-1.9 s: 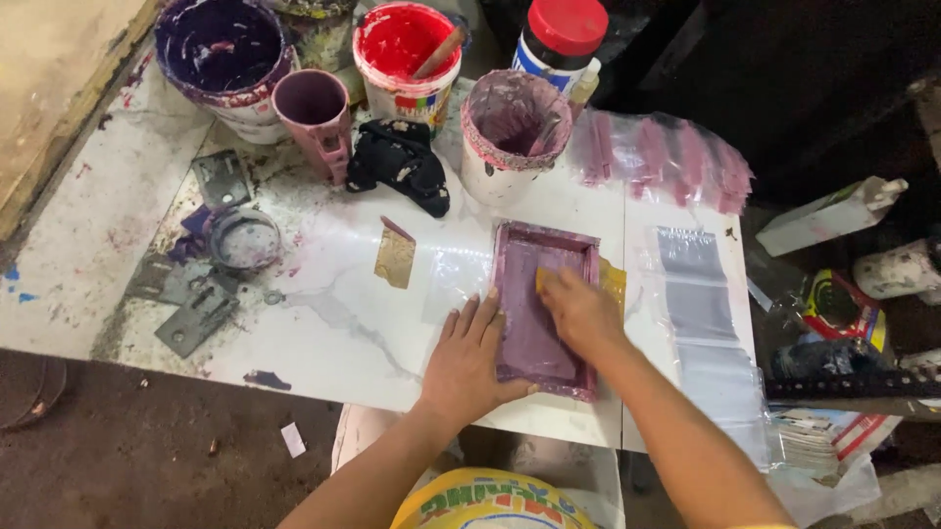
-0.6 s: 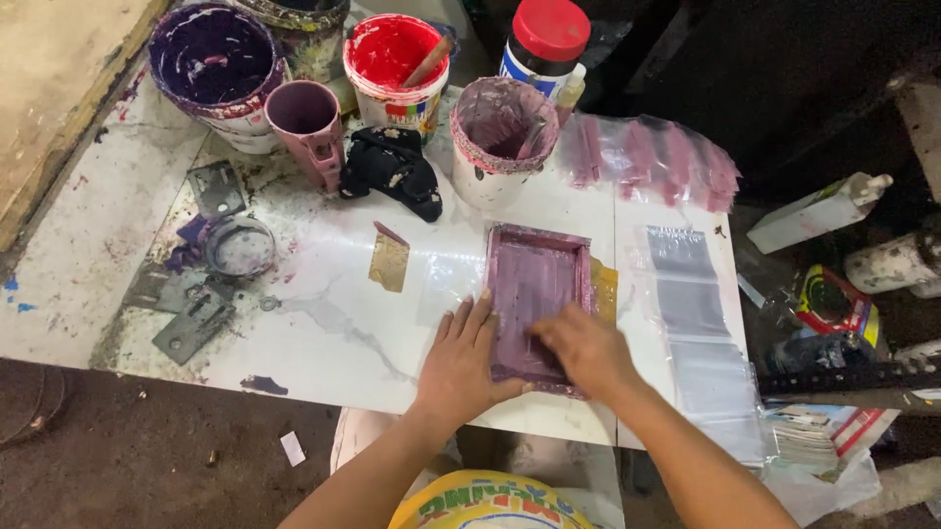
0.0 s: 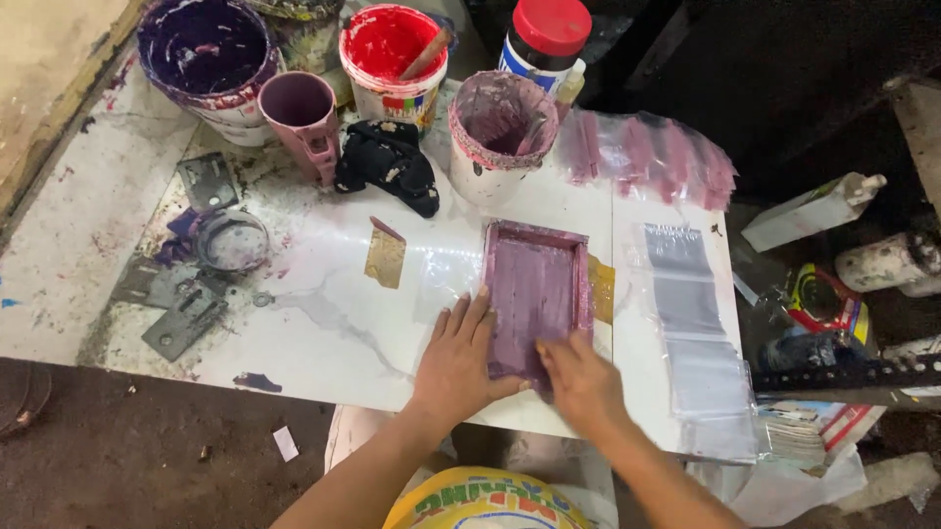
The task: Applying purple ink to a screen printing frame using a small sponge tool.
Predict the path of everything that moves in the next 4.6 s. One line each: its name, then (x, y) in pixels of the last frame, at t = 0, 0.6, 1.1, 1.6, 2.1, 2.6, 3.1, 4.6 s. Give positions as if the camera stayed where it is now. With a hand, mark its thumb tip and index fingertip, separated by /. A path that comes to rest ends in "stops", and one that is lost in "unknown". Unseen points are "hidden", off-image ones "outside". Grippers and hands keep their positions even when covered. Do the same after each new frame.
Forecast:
small yellow sponge squeegee: (545, 354) (546, 254) (536, 317) (533, 289) (533, 286) (519, 325) (545, 263) (528, 356)
right hand: (544, 355)/(541, 347) (545, 261)/(548, 258) (539, 317)/(540, 316) (531, 292)/(535, 292) (533, 289)/(535, 285) (524, 331)/(523, 331) (551, 272)/(549, 267) (536, 360)/(533, 358)

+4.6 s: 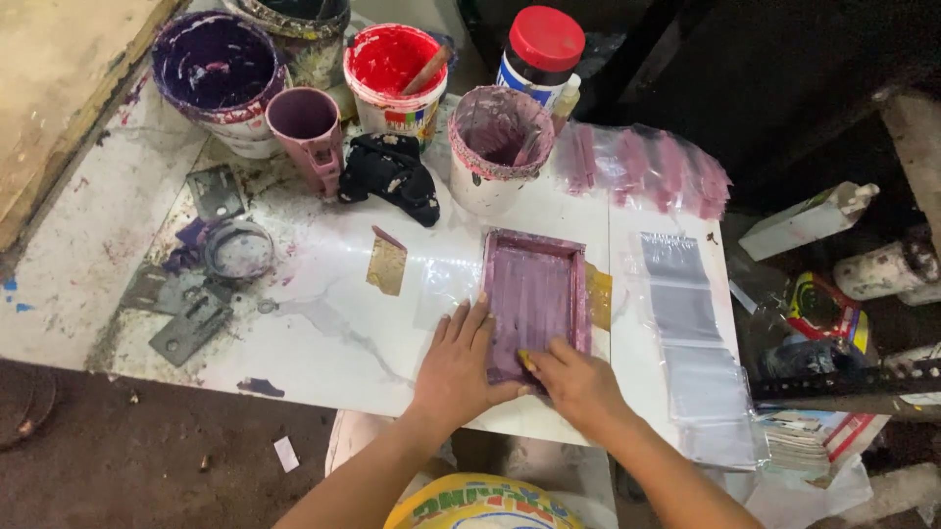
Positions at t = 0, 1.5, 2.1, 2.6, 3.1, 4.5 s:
small yellow sponge squeegee: (526, 360) (546, 305) (521, 358) (546, 258) (534, 268) (531, 277)
right hand: (534, 364)/(532, 362) (546, 310)/(548, 309) (523, 358)/(522, 353) (546, 267)/(546, 262) (536, 277)/(540, 275) (538, 278)/(537, 279)

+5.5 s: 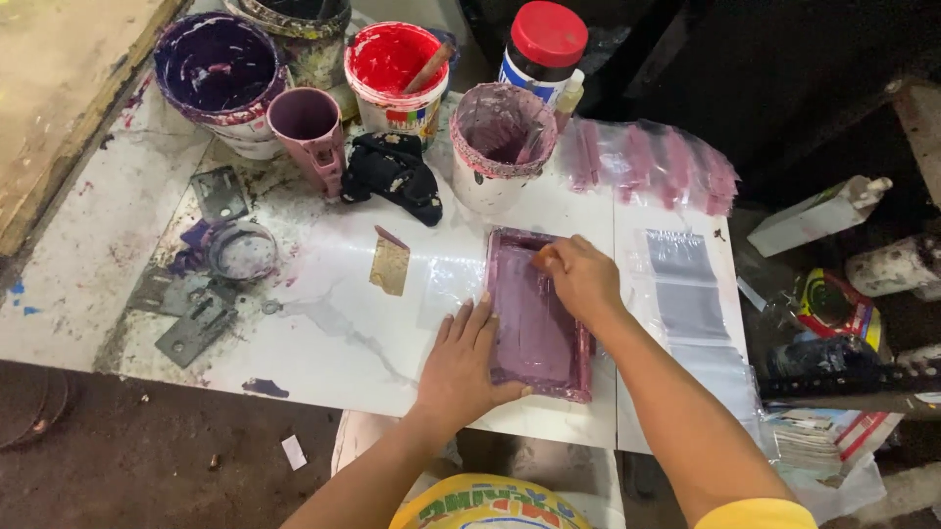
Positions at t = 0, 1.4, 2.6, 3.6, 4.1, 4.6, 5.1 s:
small yellow sponge squeegee: (544, 260) (542, 250) (537, 256) (549, 268) (548, 270) (547, 252) (537, 303)
left hand: (531, 387)/(495, 319) (530, 388)/(495, 320) (533, 387)/(498, 308) (535, 388)/(499, 311) (532, 385)/(497, 309) (533, 386)/(499, 303) (533, 388)/(497, 300)
right hand: (550, 256)/(552, 254) (550, 258)/(550, 252) (543, 262)/(543, 260) (557, 274)/(554, 273) (550, 270)/(554, 272) (552, 254)/(553, 255) (544, 307)/(546, 313)

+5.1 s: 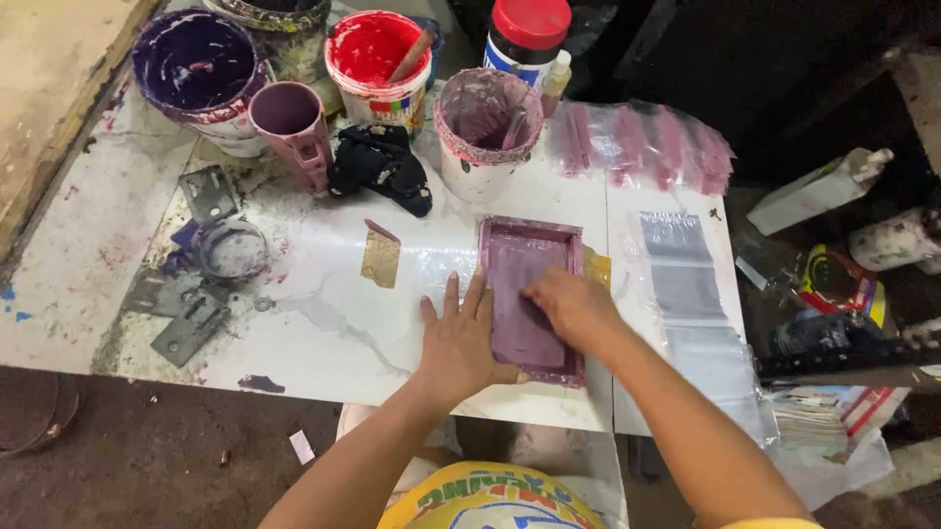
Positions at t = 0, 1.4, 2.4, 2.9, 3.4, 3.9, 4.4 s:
small yellow sponge squeegee: (529, 294) (533, 338) (528, 352) (535, 248) (529, 350) (525, 242) (537, 333)
right hand: (536, 298)/(539, 303) (540, 334)/(540, 335) (537, 344)/(539, 346) (536, 256)/(538, 256) (536, 351)/(536, 353) (528, 248)/(527, 245) (540, 330)/(536, 331)

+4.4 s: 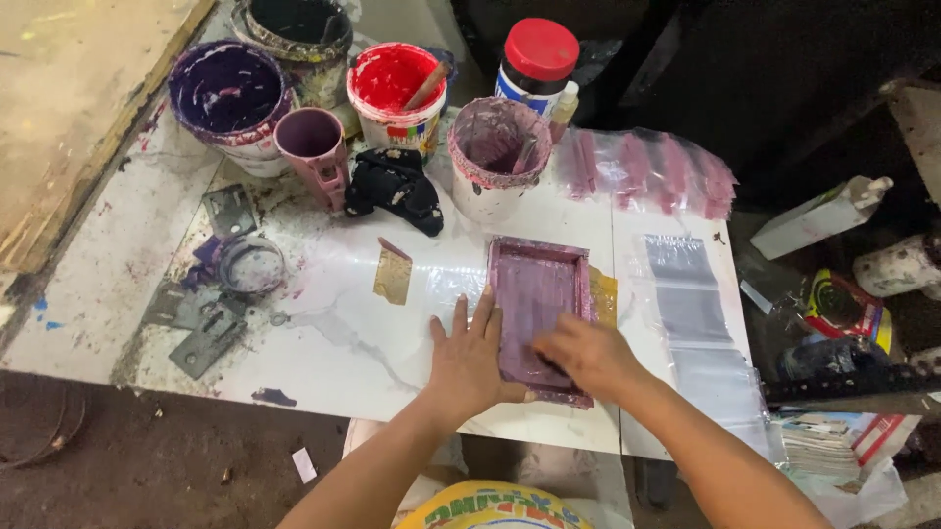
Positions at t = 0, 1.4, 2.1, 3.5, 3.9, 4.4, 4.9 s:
small yellow sponge squeegee: (543, 348) (536, 276) (557, 277) (536, 363) (522, 316) (540, 378) (545, 271)
right hand: (546, 346)/(542, 346) (535, 285)/(535, 283) (558, 282)/(561, 282) (541, 367)/(538, 364) (524, 322)/(523, 322) (547, 378)/(556, 382) (549, 275)/(550, 274)

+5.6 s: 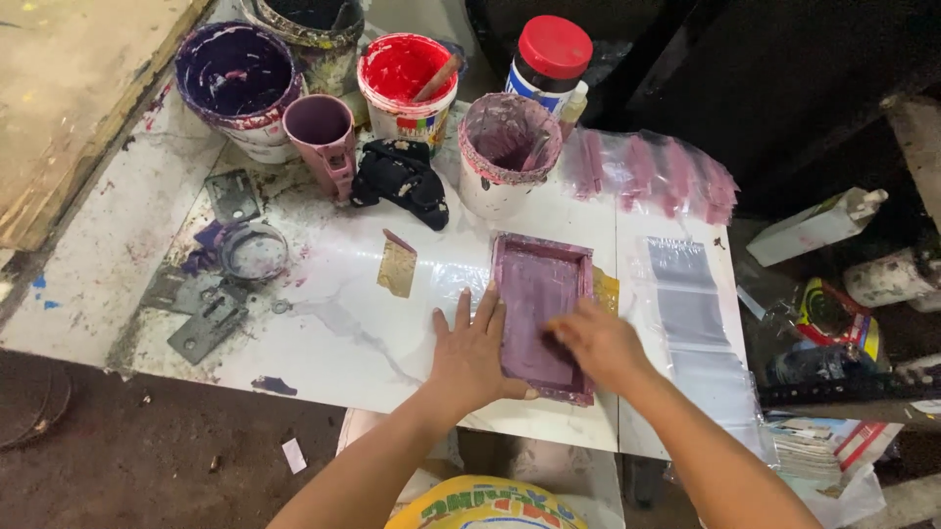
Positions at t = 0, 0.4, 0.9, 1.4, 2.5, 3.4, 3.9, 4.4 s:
small yellow sponge squeegee: (554, 332) (544, 266) (538, 354) (557, 304) (535, 349) (528, 315) (548, 357) (548, 367)
right hand: (555, 330)/(558, 329) (545, 274)/(545, 272) (543, 352)/(544, 352) (557, 309)/(561, 311) (541, 356)/(540, 356) (531, 319)/(529, 320) (556, 363)/(547, 350) (556, 374)/(547, 354)

